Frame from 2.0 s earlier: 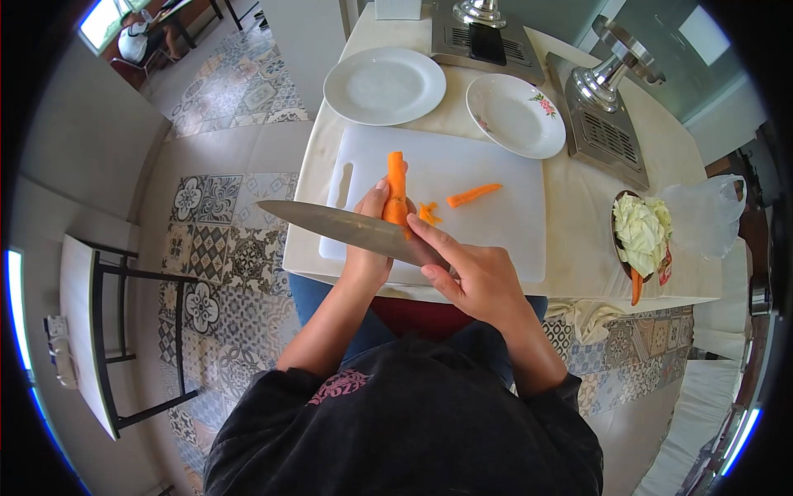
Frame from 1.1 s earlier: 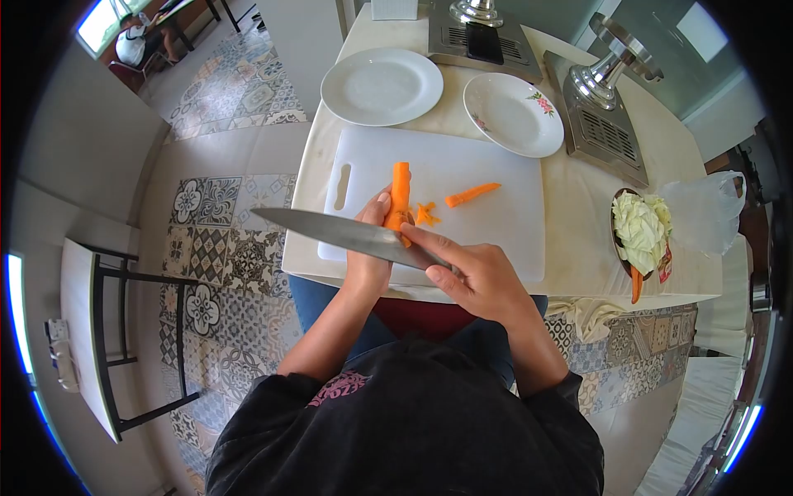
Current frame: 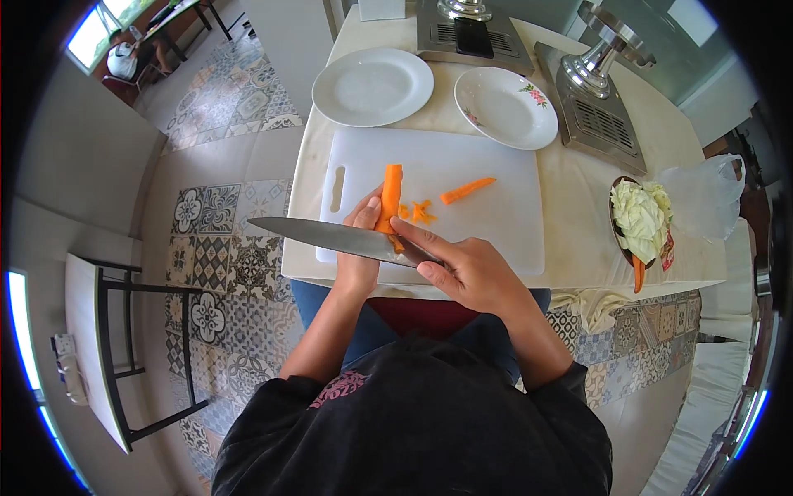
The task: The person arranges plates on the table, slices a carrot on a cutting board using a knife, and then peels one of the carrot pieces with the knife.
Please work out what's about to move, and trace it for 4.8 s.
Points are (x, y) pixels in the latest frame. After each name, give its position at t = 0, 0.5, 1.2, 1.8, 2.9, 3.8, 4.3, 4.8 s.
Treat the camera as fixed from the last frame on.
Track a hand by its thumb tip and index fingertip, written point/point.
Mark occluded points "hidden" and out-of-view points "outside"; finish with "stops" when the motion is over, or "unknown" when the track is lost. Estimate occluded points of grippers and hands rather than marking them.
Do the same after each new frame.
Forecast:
large steel kitchen knife: (361, 242) (368, 213) (398, 166) (397, 184) (368, 197) (408, 179) (368, 231) (370, 238)
thick carrot piece: (389, 208) (389, 216) (379, 219) (372, 220) (378, 217) (380, 220) (389, 226) (394, 232)
left hand: (372, 198)/(390, 180) (368, 204)/(382, 187) (365, 208)/(391, 193) (361, 205)/(389, 183) (360, 208)/(391, 190) (363, 216)/(392, 184) (373, 229)/(392, 191) (377, 239)/(396, 197)
right hand: (419, 266)/(401, 222) (416, 249)/(403, 208) (436, 214)/(423, 182) (440, 227)/(437, 181) (420, 245)/(407, 207) (443, 223)/(448, 189) (416, 267)/(415, 208) (424, 268)/(416, 217)

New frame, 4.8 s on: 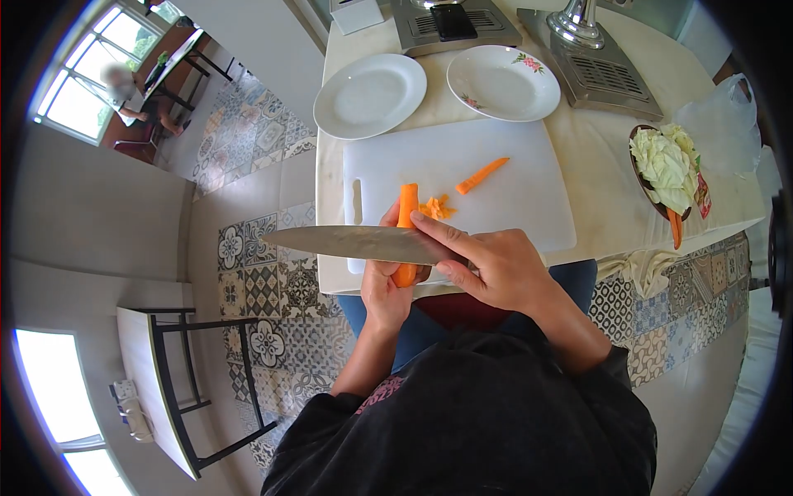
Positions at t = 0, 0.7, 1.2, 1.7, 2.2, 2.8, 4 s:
large steel kitchen knife: (382, 244) (388, 223) (385, 236) (399, 187) (385, 237) (393, 237) (392, 237)
left hand: (389, 245)/(404, 200) (387, 250)/(402, 201) (390, 248)/(402, 203) (404, 250)/(410, 200) (407, 249)/(402, 200) (416, 258)/(407, 201) (422, 269)/(406, 202)
right hand: (441, 264)/(420, 216) (450, 254)/(433, 201) (441, 256)/(424, 207) (459, 231)/(440, 191) (447, 260)/(422, 217) (452, 256)/(430, 209) (448, 257)/(430, 209)

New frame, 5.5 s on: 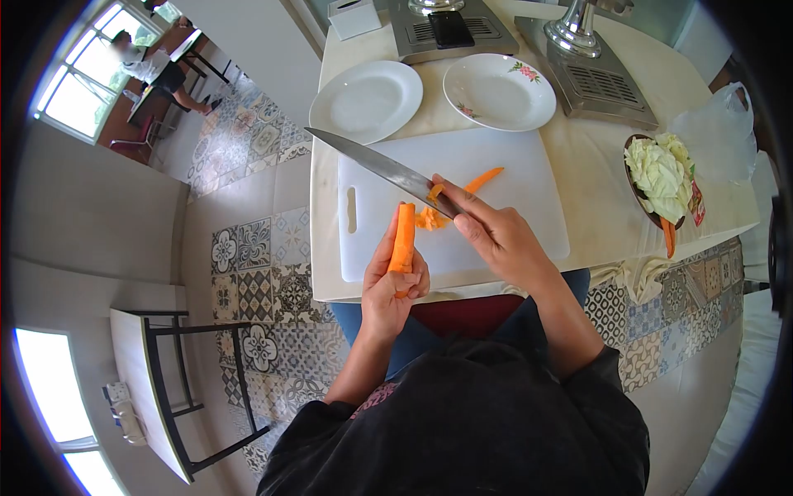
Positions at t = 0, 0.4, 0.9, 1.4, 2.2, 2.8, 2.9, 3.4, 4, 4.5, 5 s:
large steel kitchen knife: (399, 175) (382, 238) (396, 187) (408, 180) (374, 254) (378, 244) (379, 219) (370, 260) (380, 220) (379, 246) (396, 189)
thick carrot piece: (404, 246) (403, 241) (399, 246) (380, 244) (395, 231) (401, 236) (402, 242) (398, 241) (398, 245) (400, 240) (397, 245)
left hand: (409, 281)/(404, 208) (413, 273)/(415, 229) (405, 274)/(401, 219) (382, 266)/(387, 226) (407, 279)/(398, 217) (412, 280)/(402, 224) (408, 284)/(407, 229) (397, 275)/(401, 223) (395, 272)/(410, 228) (398, 269)/(406, 224) (392, 271)/(403, 219)
right hand: (453, 223)/(441, 178) (438, 262)/(422, 211) (449, 222)/(431, 185) (458, 223)/(426, 194) (429, 279)/(417, 227) (435, 261)/(413, 218) (434, 249)/(415, 208) (431, 278)/(409, 229) (433, 246)/(415, 204) (434, 266)/(414, 222) (452, 226)/(439, 184)

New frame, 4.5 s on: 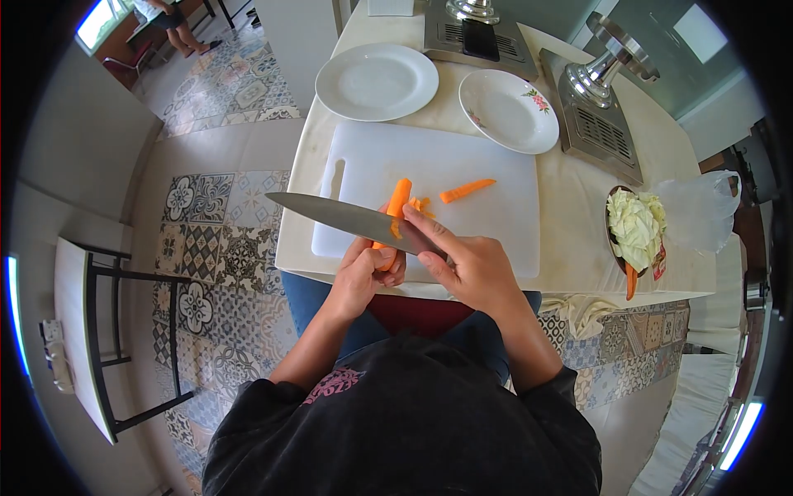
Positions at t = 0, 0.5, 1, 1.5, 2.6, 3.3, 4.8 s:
large steel kitchen knife: (370, 224) (402, 172) (371, 218) (390, 187) (412, 191) (417, 176) (369, 237)
thick carrot piece: (392, 223) (389, 228) (389, 223) (387, 227) (370, 223) (393, 218) (402, 201)
left hand: (385, 252)/(399, 209) (379, 252)/(399, 203) (383, 242)/(395, 212) (384, 241)/(401, 207) (374, 248)/(387, 219) (395, 237)/(399, 224) (405, 263)/(398, 194)
right hand: (421, 257)/(414, 208) (448, 223)/(445, 179) (419, 250)/(410, 204) (438, 228)/(430, 185) (442, 224)/(456, 170) (446, 214)/(466, 164) (421, 270)/(415, 217)

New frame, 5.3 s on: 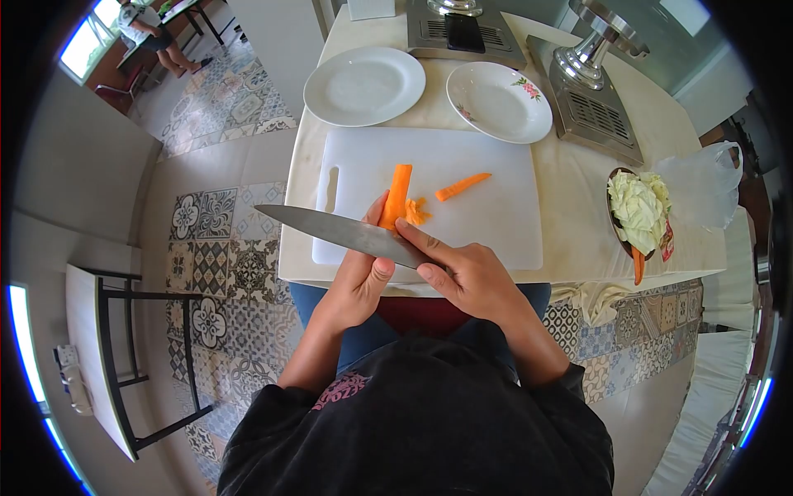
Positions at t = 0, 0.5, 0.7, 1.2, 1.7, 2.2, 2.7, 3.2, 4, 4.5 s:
large steel kitchen knife: (364, 238) (367, 215) (390, 182) (406, 170) (359, 230) (355, 234) (376, 188) (406, 175) (359, 236) (362, 237)
thick carrot piece: (394, 208) (390, 210) (386, 216) (370, 207) (378, 205) (376, 204) (387, 214) (371, 210) (384, 213) (385, 215)
left hand: (392, 262)/(386, 199) (379, 233)/(389, 204) (354, 222)/(390, 202) (359, 225)/(379, 198) (370, 256)/(375, 191) (373, 252)/(367, 199) (361, 227)/(393, 205) (351, 223)/(384, 208) (389, 267)/(382, 206) (388, 259)/(394, 214)
right hand: (418, 271)/(405, 223) (413, 249)/(399, 212) (429, 230)/(416, 197) (443, 219)/(446, 175) (416, 261)/(400, 208) (412, 264)/(393, 219) (422, 229)/(414, 188) (447, 222)/(440, 186) (415, 268)/(407, 214) (415, 269)/(399, 219)

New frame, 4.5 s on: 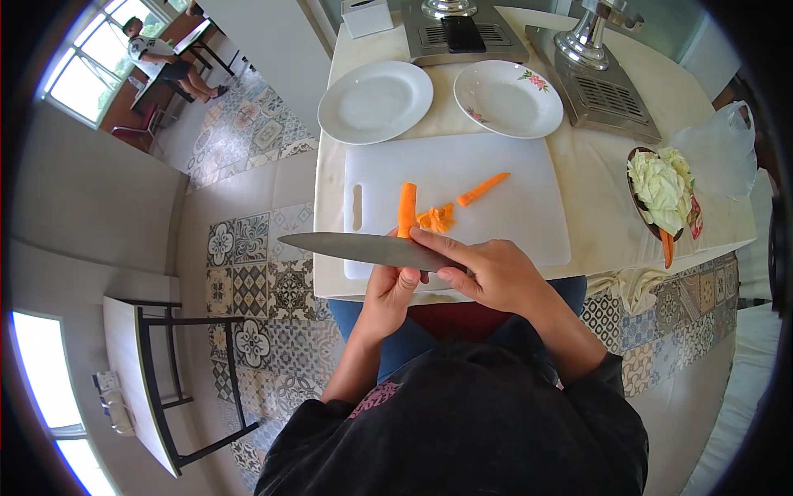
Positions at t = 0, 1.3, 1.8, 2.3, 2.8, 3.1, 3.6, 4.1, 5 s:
large steel kitchen knife: (385, 250) (427, 187) (388, 235) (389, 217) (432, 183) (415, 196) (383, 244) stops
left hand: (411, 270)/(415, 225) (391, 237)/(400, 218) (406, 249)/(411, 219) (404, 245)/(414, 219) (380, 235)/(404, 219) (381, 235)/(407, 224) (399, 255)/(408, 220) (402, 249)/(418, 237) (401, 253)/(418, 240)
right hand: (440, 277)/(419, 230) (467, 237)/(437, 214) (436, 263)/(429, 210) (440, 245)/(427, 205) (469, 226)/(446, 198) (458, 238)/(456, 192) (434, 272)/(420, 219) (436, 262)/(419, 217) (441, 267)/(424, 216)

